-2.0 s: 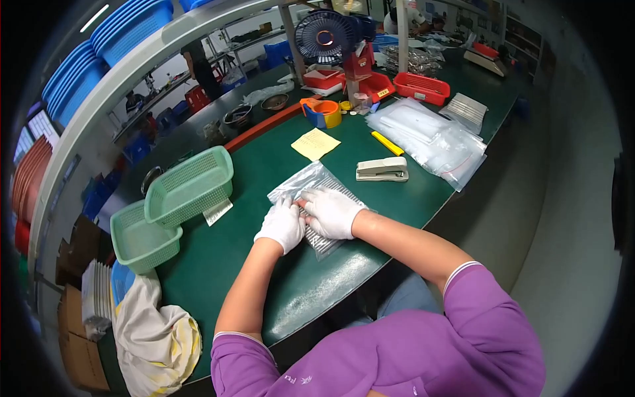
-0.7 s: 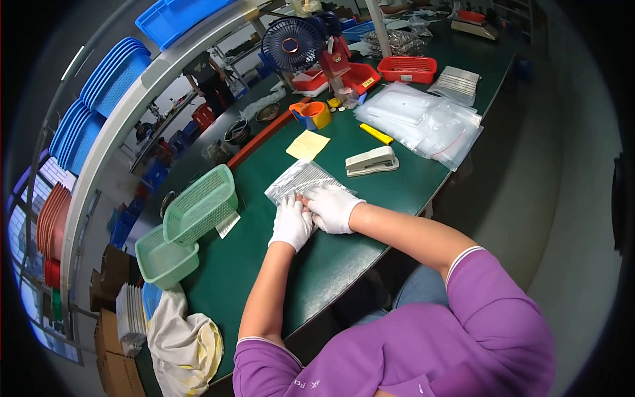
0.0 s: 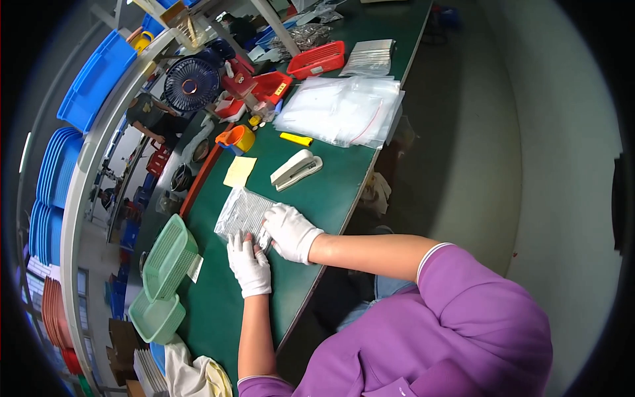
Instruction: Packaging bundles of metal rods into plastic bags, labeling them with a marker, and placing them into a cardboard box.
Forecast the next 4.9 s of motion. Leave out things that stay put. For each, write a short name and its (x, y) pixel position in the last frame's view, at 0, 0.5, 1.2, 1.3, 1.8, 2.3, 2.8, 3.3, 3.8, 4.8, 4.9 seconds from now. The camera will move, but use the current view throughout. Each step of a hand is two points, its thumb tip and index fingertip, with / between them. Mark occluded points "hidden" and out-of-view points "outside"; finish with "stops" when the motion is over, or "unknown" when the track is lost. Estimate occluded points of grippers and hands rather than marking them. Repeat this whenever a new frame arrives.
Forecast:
black marker pen: hidden hidden hidden hidden hidden hidden hidden hidden (423, 114) (270, 186) (260, 190)
small gray drawer: (394, 124) (394, 124) (394, 124) (394, 124) (394, 124) (405, 121) (401, 110) (406, 125) (393, 130) stops
left hand: (253, 247)/(248, 235) (253, 241)/(251, 238) (251, 219)/(236, 212) (251, 215)/(235, 209) (267, 220)/(251, 207) (294, 241)/(285, 214) (303, 238)/(291, 215) (312, 232)/(299, 212) (315, 234)/(301, 213) (286, 225)/(290, 227) (280, 224)/(287, 226)
right hand: (273, 240)/(272, 228) (274, 240)/(272, 227) (280, 256)/(272, 229) (283, 257)/(278, 235) (413, 133)/(414, 131) (416, 119)/(401, 121) (389, 142)/(400, 133) (400, 136)/(404, 128) (428, 110)/(432, 108) (260, 206)/(269, 204) (251, 204)/(264, 207)

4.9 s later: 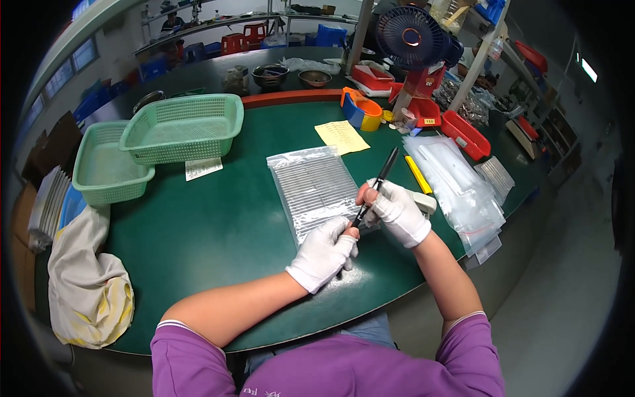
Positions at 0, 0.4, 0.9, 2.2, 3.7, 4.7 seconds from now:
clear plastic bag of metal rods: (316, 193) (316, 193) (316, 193) (316, 197) (321, 210) (325, 212)
black marker pen: (376, 187) (375, 195) (403, 204) (352, 213) (361, 185) (352, 214)
left hand: (356, 232)/(356, 238) (355, 230)/(354, 244) (363, 233)/(359, 260) (294, 163)/(289, 156) (352, 277)/(351, 262) (354, 282)/(352, 269)
right hand: (363, 192)/(359, 203) (352, 208)/(352, 214) (374, 208)/(371, 221) (338, 223)/(329, 198) (333, 183)/(331, 189) (330, 207)/(321, 198)

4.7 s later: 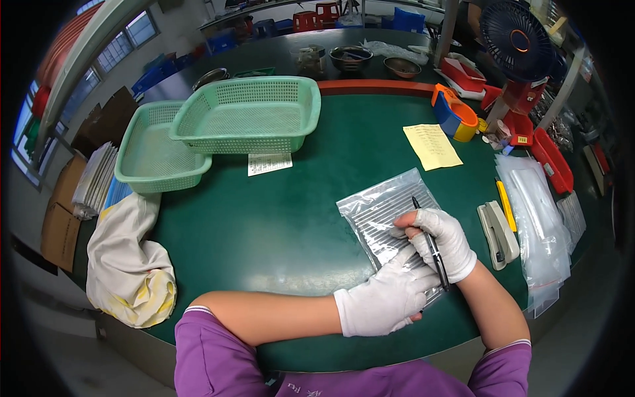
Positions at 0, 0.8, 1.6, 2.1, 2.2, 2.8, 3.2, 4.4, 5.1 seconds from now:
clear plastic bag of metal rods: (402, 233) (403, 247) stops
black marker pen: (432, 245) (439, 236) (435, 238) (436, 235) (434, 236) (441, 233) (441, 232) (434, 232) (466, 220)
white paper slip: (270, 162) (270, 162) (267, 155) (323, 150) (328, 151) (345, 154) (340, 152) (342, 138) (341, 138)
green plastic mesh basket: (247, 114) (247, 114) (235, 110) stops
left hand: (413, 317)/(415, 302) (398, 214)/(389, 213) (307, 158)/(297, 156) (359, 184)/(353, 175) (341, 176)/(332, 168) (336, 169)/(336, 161) (363, 197)/(358, 192) (336, 172)/(332, 171) (407, 293)/(405, 277)
right hand: (408, 231)/(402, 221) (417, 220)/(408, 213) (410, 222)/(402, 216) (411, 219)/(403, 215) (409, 221)/(401, 215) (413, 217)/(403, 209) (414, 215)/(404, 205) (409, 215)/(401, 207) (442, 199)/(418, 201)

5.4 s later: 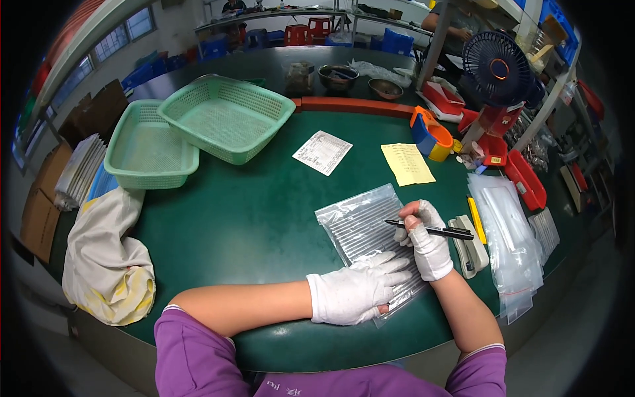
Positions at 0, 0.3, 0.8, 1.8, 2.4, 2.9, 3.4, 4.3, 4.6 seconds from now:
black marker pen: (430, 228) (426, 228) (428, 224) (427, 225) (437, 226) (441, 225) (442, 218) (424, 236) (418, 237)
left hand: (382, 308)/(380, 297) (382, 312)/(381, 300) (380, 313)/(380, 302) (381, 303)/(382, 293) (297, 171)/(292, 173) (300, 173)/(297, 169) (372, 319)/(368, 306) (376, 319)/(396, 297) (377, 321)/(406, 292)
right hand: (403, 218)/(399, 217) (393, 228)/(402, 224) (400, 218)/(399, 221) (400, 217)/(399, 215) (411, 202)/(395, 204) (419, 198)/(397, 202) (426, 199)/(413, 207) (382, 237)/(400, 237) (377, 239)/(397, 242)

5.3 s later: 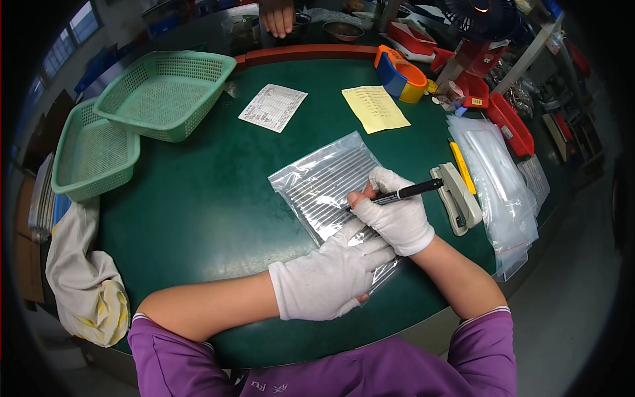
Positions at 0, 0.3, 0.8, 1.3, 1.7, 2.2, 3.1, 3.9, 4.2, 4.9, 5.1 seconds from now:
black marker pen: (395, 196) (395, 196) (398, 193) (400, 192) (399, 191) (405, 188) (402, 187) (406, 185) (411, 182) stops
left hand: (361, 297)/(364, 279) (360, 298)/(361, 282) (360, 298)/(362, 281) (361, 296)/(378, 269) (359, 297)/(371, 274) (360, 297)/(360, 284) unknown
right hand: (346, 199)/(371, 203) (348, 201)/(371, 202) (350, 198)/(372, 201) (352, 196)/(374, 201) (352, 195)/(374, 199) (359, 190)/(379, 193) (359, 190)/(374, 190) (364, 187)/(378, 187) (370, 179)/(383, 184) (366, 184)/(385, 185) (366, 184)/(387, 189)

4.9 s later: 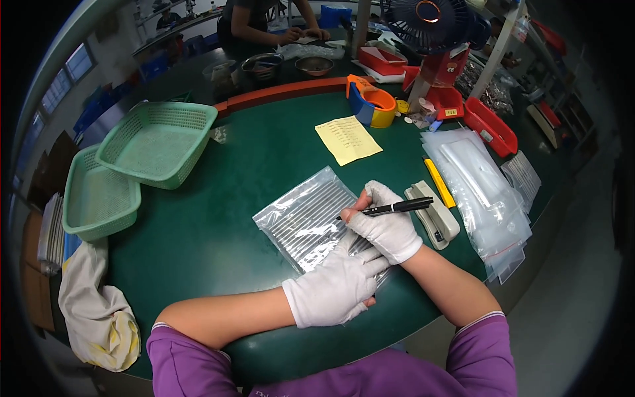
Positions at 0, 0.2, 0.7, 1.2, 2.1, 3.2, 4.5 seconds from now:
right hand: (340, 213)/(359, 212) (340, 213)/(362, 215) (341, 213)/(364, 212) (344, 212)/(368, 213) (338, 216)/(362, 217) (345, 208)/(366, 213) (352, 204)/(371, 208)

